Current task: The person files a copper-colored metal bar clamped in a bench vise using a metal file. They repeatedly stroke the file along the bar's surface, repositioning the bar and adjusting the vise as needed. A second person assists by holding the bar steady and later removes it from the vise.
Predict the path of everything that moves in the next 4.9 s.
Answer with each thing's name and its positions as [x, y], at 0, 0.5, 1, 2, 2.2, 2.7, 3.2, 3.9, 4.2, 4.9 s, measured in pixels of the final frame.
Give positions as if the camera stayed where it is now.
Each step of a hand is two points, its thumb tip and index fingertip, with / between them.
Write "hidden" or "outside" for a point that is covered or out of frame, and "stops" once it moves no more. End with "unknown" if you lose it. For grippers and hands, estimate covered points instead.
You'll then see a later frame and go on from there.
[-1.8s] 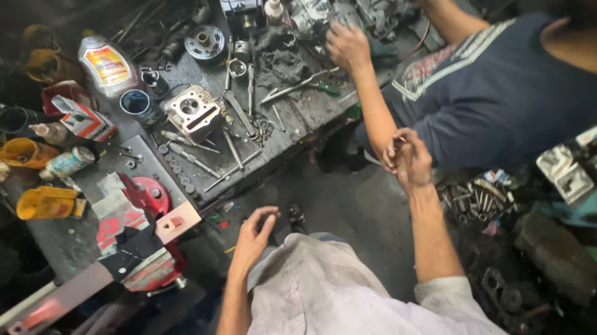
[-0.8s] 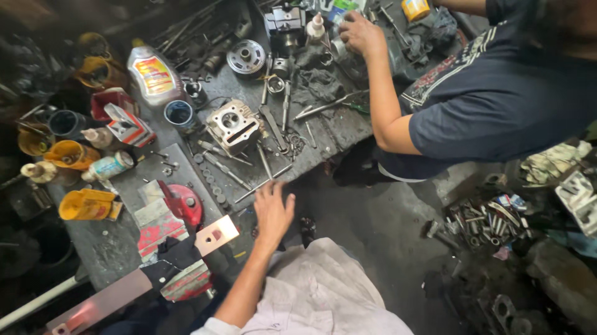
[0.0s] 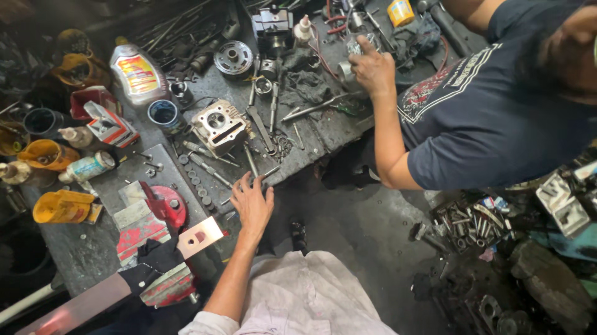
T-handle tap wrench: [254, 167] [254, 171] [271, 176] [280, 115] [255, 92] [237, 95] stops
short steel tap bit: [298, 136] [298, 136] [298, 136] [298, 136] [298, 136] [298, 136] [298, 136] [298, 136] [288, 137] [277, 248]
left hand: [271, 190]/[261, 178] [257, 197]/[258, 174] [273, 189]/[267, 195] [279, 253]/[285, 241] [273, 268]/[277, 257] [253, 280]/[256, 269] [259, 257]/[263, 249] [269, 269]/[273, 259] [275, 270]/[279, 260] [274, 262]/[273, 259]
right hand: [371, 122]/[368, 112] [431, 175]/[415, 168] [368, 243]/[363, 241] [282, 129]/[277, 108] [274, 114]/[248, 92] [238, 106]/[223, 79] [284, 132]/[294, 119] [289, 134]/[294, 128] [289, 141]/[298, 134] [289, 234]/[286, 230]

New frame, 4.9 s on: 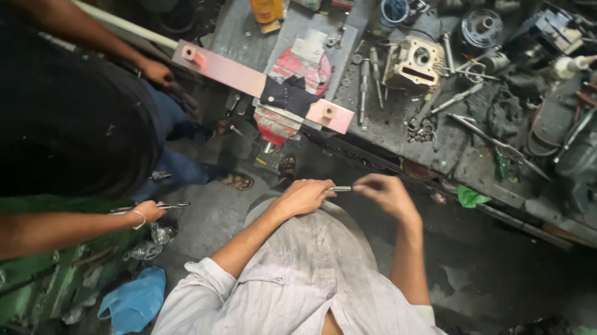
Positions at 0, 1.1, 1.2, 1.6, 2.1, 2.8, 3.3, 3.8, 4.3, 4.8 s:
short steel tap bit: [340, 189] [433, 132] [445, 128] stops
steel vise handle: [259, 147] [259, 147] [259, 147] [259, 147] [259, 147] [259, 147] [256, 151] [252, 148] [271, 157] [287, 158]
left hand: [333, 194]/[331, 191] [335, 197]/[338, 200] [337, 198]/[339, 201] [331, 200]/[335, 203] [311, 177]/[316, 178] [265, 170]/[234, 151] [258, 139]/[251, 133] [255, 122]/[248, 135] [278, 138]/[266, 142] [300, 153]/[305, 161]
right hand: [359, 191]/[359, 186] [425, 128]/[436, 116] [407, 132]/[412, 118] [332, 129]/[334, 97] [340, 146]/[333, 123] [366, 100]/[355, 98] [312, 98]/[307, 116] [295, 98]/[313, 125] [301, 101]/[318, 122] [298, 100]/[313, 121]

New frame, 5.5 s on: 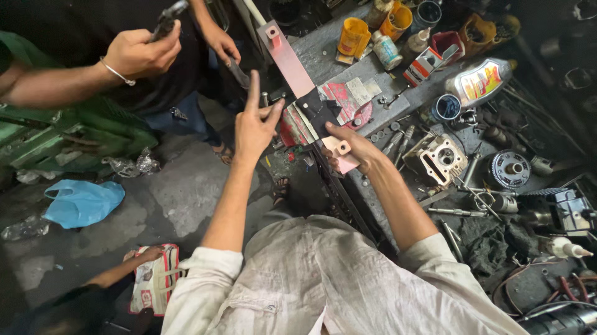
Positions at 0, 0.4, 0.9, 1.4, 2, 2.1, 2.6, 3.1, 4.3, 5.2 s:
copper bar with two lugs: [306, 95] [319, 93] [323, 163] [315, 252] [308, 243] [304, 239] [276, 206] [312, 222] [310, 230] [306, 247]
black and gray cloth: [319, 111] [333, 119] [353, 199] [349, 245] [319, 226] [297, 237] [382, 295] [353, 306] [367, 293] [387, 247]
steel vise handle: [266, 104] [268, 126] stops
left hand: [279, 108]/[250, 76] [266, 106]/[273, 99] [257, 157]/[265, 132] [300, 217]/[303, 245] [297, 260]/[291, 259] [289, 260]/[283, 260] [264, 240]/[278, 221] [294, 235]/[303, 205] [294, 243]/[301, 213] [271, 262]/[291, 263]
right hand: [330, 124]/[328, 146] [352, 137]/[349, 162] [366, 219]/[367, 229] [366, 254]/[376, 258] [314, 237]/[313, 225] [300, 244]/[288, 234] [400, 254]/[411, 252] [381, 302]/[386, 297] [393, 280]/[391, 274] [410, 240]/[415, 227]

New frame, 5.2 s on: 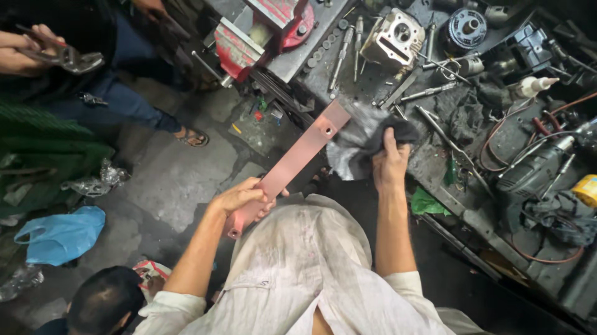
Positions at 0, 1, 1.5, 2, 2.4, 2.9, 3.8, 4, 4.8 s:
copper bar with two lugs: [291, 167] [278, 132] [272, 50] [286, 31] [259, 42] [268, 67] [301, 94] [298, 90] [344, 44]
black and gray cloth: [368, 141] [334, 153] [318, 148] [329, 142] [330, 124] [355, 126] [365, 132] [355, 142] [339, 129]
left hand: [264, 200]/[285, 195] [259, 166]/[276, 168] [261, 80]/[305, 60] [285, 78]/[288, 65] [249, 102]/[245, 88] [285, 75]/[290, 64] [324, 107]/[334, 95] [321, 102]/[332, 90] [304, 110]/[319, 77]
right hand: [389, 128]/[390, 116] [367, 147]/[344, 143] [329, 146]/[314, 121] [346, 106]/[326, 89] [342, 108]/[324, 94] [358, 112]/[353, 111] [361, 118]/[341, 113] [361, 126]/[339, 136] [357, 118]/[328, 106]

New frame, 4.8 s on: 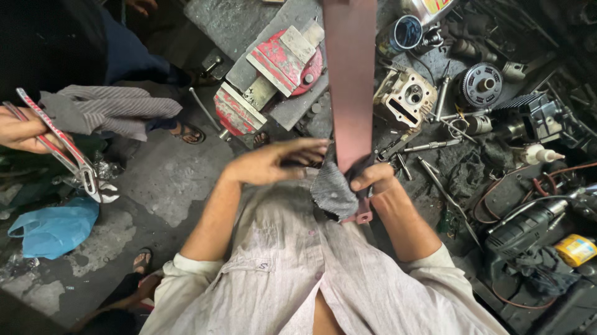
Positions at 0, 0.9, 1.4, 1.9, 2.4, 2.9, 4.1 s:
copper bar with two lugs: [352, 98] [294, 79] [241, 74] [255, 83] [248, 87] [248, 87] [275, 85]
black and gray cloth: [338, 186] [319, 144] [338, 108] [343, 120] [330, 120] [331, 126] [312, 137]
left hand: [304, 178]/[322, 137] [331, 119]/[317, 94] [325, 86]/[311, 69] [334, 103]/[320, 85] [319, 100]/[310, 91] [327, 105]/[313, 86] [312, 115]/[300, 95]
right hand: [357, 178]/[329, 158] [330, 152]/[331, 130] [323, 157]/[342, 141] [365, 152]/[348, 159] [312, 165]/[330, 147] [314, 165]/[323, 170] [316, 150]/[326, 137]

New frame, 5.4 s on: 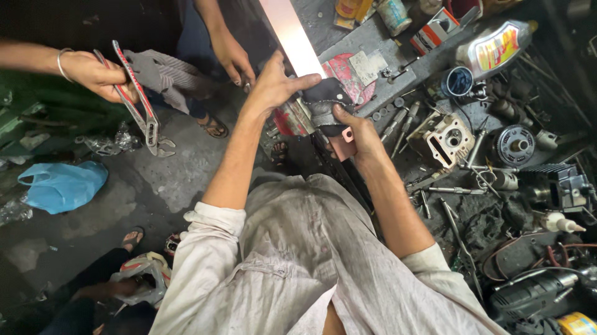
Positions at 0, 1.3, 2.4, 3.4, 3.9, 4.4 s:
copper bar with two lugs: [308, 67] [309, 71] [304, 72] [298, 73] [293, 66] [294, 68]
steel vise handle: hidden [287, 154] [259, 145] hidden hidden hidden
left hand: [318, 79]/[301, 50] [300, 176]/[266, 135] [313, 96]/[316, 83] [306, 93]/[306, 78] [322, 100]/[317, 85] [314, 86]/[310, 69]
right hand: [336, 107]/[328, 122] [338, 106]/[335, 116] [336, 108]/[336, 117] [333, 122]/[331, 129] stops

